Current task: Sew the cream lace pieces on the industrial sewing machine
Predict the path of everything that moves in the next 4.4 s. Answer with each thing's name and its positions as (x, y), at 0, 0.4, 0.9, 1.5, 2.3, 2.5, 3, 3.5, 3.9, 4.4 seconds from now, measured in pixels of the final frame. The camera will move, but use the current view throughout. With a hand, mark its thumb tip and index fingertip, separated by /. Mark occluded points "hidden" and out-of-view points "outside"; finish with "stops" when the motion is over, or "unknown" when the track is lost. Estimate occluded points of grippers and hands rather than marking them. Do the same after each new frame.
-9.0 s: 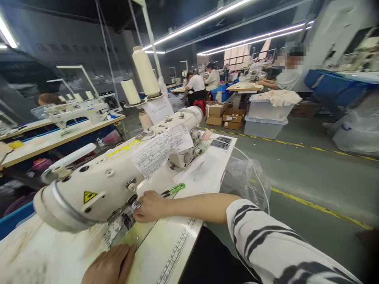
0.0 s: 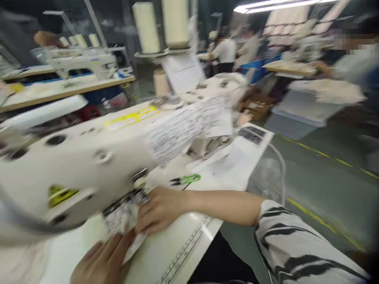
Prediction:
cream lace piece: (126, 226) (128, 233) (124, 231) (124, 225) (107, 230) (108, 225) (107, 223) (107, 224) (112, 220) (111, 222)
left hand: (127, 243)/(135, 232) (122, 237)/(128, 237) (124, 240)/(130, 226) (125, 237)/(131, 222) (120, 240)/(126, 232) (116, 241)/(123, 230) (110, 243)/(121, 225) (116, 235)/(123, 213) (122, 231)/(126, 211) (124, 227)/(127, 208)
right hand: (141, 236)/(136, 232) (139, 222)/(134, 224) (139, 223)/(133, 225) (136, 220)/(135, 221) (128, 229)/(124, 233) (130, 226)/(125, 233) (132, 222)/(124, 227) (130, 213)/(125, 220) (136, 209)/(129, 210) (135, 206)/(133, 207)

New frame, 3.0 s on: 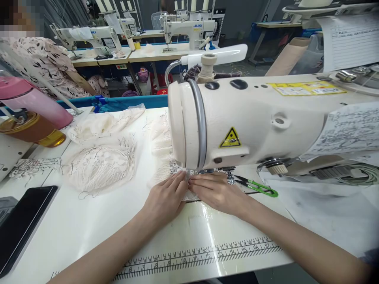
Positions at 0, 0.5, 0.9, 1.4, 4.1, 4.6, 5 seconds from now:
cream lace piece: (178, 175) (179, 176) (182, 176) (180, 176) (186, 173) (191, 173) (188, 177)
left hand: (176, 191)/(187, 185) (181, 189)/(190, 176) (186, 189)/(193, 176) (187, 187)/(193, 174) unknown
right hand: (196, 189)/(188, 188) (200, 182)/(192, 183) (203, 181)/(196, 177) (204, 178)/(198, 177) (186, 190)/(188, 183) (188, 190)/(189, 185) (192, 191)/(188, 182)

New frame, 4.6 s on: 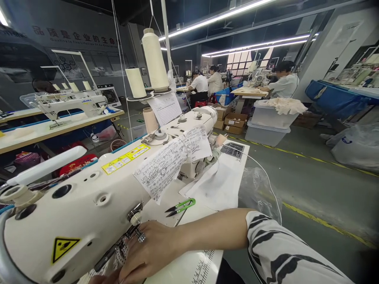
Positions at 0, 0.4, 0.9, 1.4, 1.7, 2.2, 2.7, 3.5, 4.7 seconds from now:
cream lace piece: (116, 259) (113, 269) (109, 283) (107, 280) (106, 280) (103, 281) (98, 282) (92, 283) (84, 278)
right hand: outside/(121, 277) outside/(118, 274) (126, 268)/(123, 270) (125, 272)/(120, 283) (126, 268)/(120, 283) (130, 261)/(123, 272) (129, 253)/(125, 257) (129, 260)/(116, 273) (128, 258)/(122, 270)

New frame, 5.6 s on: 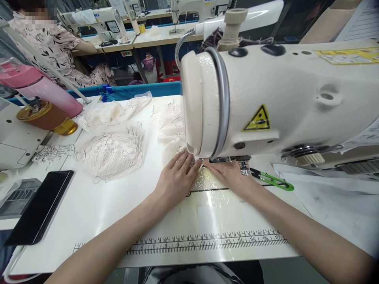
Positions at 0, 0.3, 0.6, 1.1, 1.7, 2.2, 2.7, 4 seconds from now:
cream lace piece: (179, 154) (180, 155) (180, 151) (179, 150) (176, 146) stops
cream lace piece: (111, 155) (111, 155) (111, 155) (111, 155) (111, 155) (111, 155) (117, 148) (189, 182)
left hand: (198, 171)/(200, 161) (194, 174)/(200, 165) (196, 172)/(197, 162) (195, 169)/(195, 161) (194, 169)/(192, 157) (153, 144)/(157, 141) (100, 152)/(108, 158) (193, 177)/(202, 164)
right hand: (208, 163)/(200, 161) (208, 167)/(202, 164) (203, 177)/(199, 164) (201, 175)/(199, 161) (216, 168)/(206, 163) unknown

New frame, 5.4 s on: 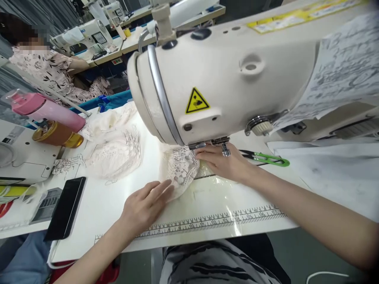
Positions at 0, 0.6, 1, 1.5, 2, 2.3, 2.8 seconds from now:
cream lace piece: (181, 170) (185, 163) stops
left hand: (166, 199)/(173, 187) (175, 165)/(186, 166) (184, 168)/(193, 160) (181, 169)/(193, 157) (187, 170)/(195, 155) (190, 169)/(195, 154) (186, 170)/(194, 159)
right hand: (207, 157)/(197, 159) (202, 163)/(196, 164) (202, 164)/(196, 168) (202, 163)/(195, 168) (202, 160)/(199, 163) (203, 160)/(200, 161) (202, 160)/(197, 161)

